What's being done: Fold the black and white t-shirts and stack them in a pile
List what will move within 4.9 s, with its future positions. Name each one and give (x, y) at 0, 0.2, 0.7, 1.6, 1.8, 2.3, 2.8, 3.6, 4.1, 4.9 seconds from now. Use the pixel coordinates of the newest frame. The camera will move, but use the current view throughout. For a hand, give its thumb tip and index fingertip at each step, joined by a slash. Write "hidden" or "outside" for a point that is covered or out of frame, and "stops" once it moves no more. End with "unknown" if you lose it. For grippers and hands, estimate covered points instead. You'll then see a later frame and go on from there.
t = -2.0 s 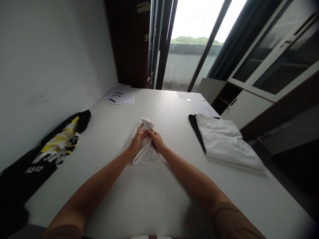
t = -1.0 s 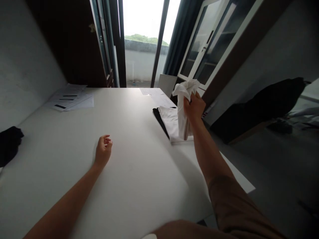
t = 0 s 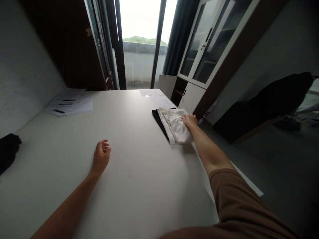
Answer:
black t-shirt with yellow and white print: (6, 150) (6, 150) (6, 150) (6, 150) hidden outside (76, 167) (98, 194) (98, 191) (100, 185)
left hand: (110, 147)/(108, 141) (111, 146)/(108, 141) (111, 146)/(109, 141) (56, 155)/(55, 149) outside (99, 154)/(101, 152) (126, 178)/(122, 156) (106, 151)/(110, 145) (102, 140)/(103, 141) (106, 144)/(104, 144)
right hand: (184, 118)/(184, 116) (170, 115)/(171, 113) (172, 108)/(172, 109) (134, 129)/(133, 125) (120, 141)/(118, 136) (118, 138)/(115, 138) (125, 131)/(128, 121) (128, 117)/(129, 115) (122, 123)/(121, 124) (116, 148)/(118, 143)

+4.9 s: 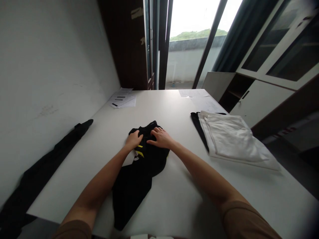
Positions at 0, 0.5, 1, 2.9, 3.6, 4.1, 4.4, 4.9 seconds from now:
black t-shirt with yellow and white print: (142, 163) (138, 159) (136, 147) hidden (139, 183) (146, 170) (144, 164) (141, 160)
left hand: (142, 136)/(141, 135) (111, 128)/(113, 128) (107, 125)/(101, 123) outside (124, 129)/(124, 126) (143, 129)/(140, 123) (142, 124)/(140, 119) (140, 125)/(140, 121)
right hand: (150, 141)/(152, 137) (163, 122)/(166, 127) (181, 117)/(183, 119) unknown

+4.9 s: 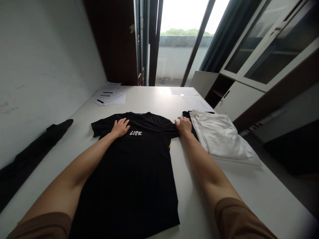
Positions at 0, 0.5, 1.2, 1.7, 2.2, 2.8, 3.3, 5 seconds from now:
black t-shirt with yellow and white print: (134, 166) (132, 165) (131, 179) (127, 181) (125, 186) (132, 186) (134, 177) (130, 176)
left hand: (131, 126)/(131, 121) (176, 221)/(182, 223) (144, 213)/(156, 221) (144, 205)/(136, 200) (132, 205)/(135, 209) outside outside/(195, 233) outside/(190, 230)
right hand: (176, 121)/(178, 119) (172, 121)/(173, 121) (174, 123)/(172, 117) (172, 124)/(171, 124) (174, 122)/(172, 120) (176, 121)/(174, 118) (174, 119)/(173, 118) (167, 125)/(166, 119)

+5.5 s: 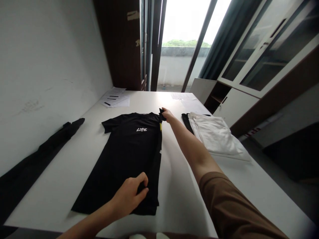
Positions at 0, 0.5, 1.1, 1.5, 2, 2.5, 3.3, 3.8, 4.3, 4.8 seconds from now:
black t-shirt with yellow and white print: (130, 158) (122, 156) (124, 151) (124, 151) (124, 151) (124, 151) (120, 148) (120, 145) (132, 143) (139, 143)
left hand: (147, 189)/(148, 188) (125, 187)/(127, 182) (138, 199)/(145, 180) (152, 201)/(158, 175) (159, 192)/(163, 169) (140, 156)/(142, 146) (110, 153)/(109, 154) (114, 164)/(116, 155) (137, 177)/(144, 169) (141, 182)/(145, 181)

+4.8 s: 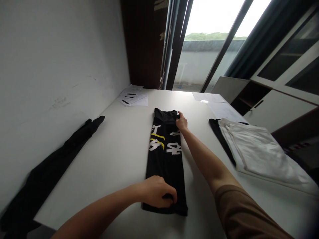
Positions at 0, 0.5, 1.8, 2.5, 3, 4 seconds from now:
black t-shirt with yellow and white print: (165, 155) (165, 154) (165, 157) (173, 153) (174, 148) (170, 180)
left hand: (169, 204)/(174, 204) (176, 197)/(181, 180) (158, 164)/(163, 158) (157, 189)/(175, 175) (165, 170)/(166, 174) (160, 142)/(162, 148)
right hand: (177, 119)/(178, 112) (168, 126)/(169, 120) (181, 212)/(172, 200) (193, 172)/(189, 174) (197, 173)/(197, 180) (181, 148)/(180, 153)

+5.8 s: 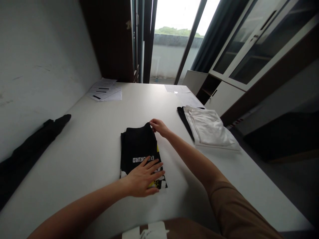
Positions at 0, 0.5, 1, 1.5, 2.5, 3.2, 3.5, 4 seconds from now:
left hand: (159, 192)/(166, 173) (159, 194)/(166, 177) (162, 212)/(170, 182) (161, 214)/(172, 187) (160, 220)/(172, 192) (161, 215)/(172, 194) (161, 214)/(172, 195) (134, 144)/(136, 134)
right hand: (149, 123)/(150, 125) (151, 126)/(148, 127) (146, 141)/(141, 131) (129, 155)/(121, 147) (145, 138)/(141, 128) (149, 136)/(146, 126) (150, 151)/(145, 139) (150, 168)/(145, 150)

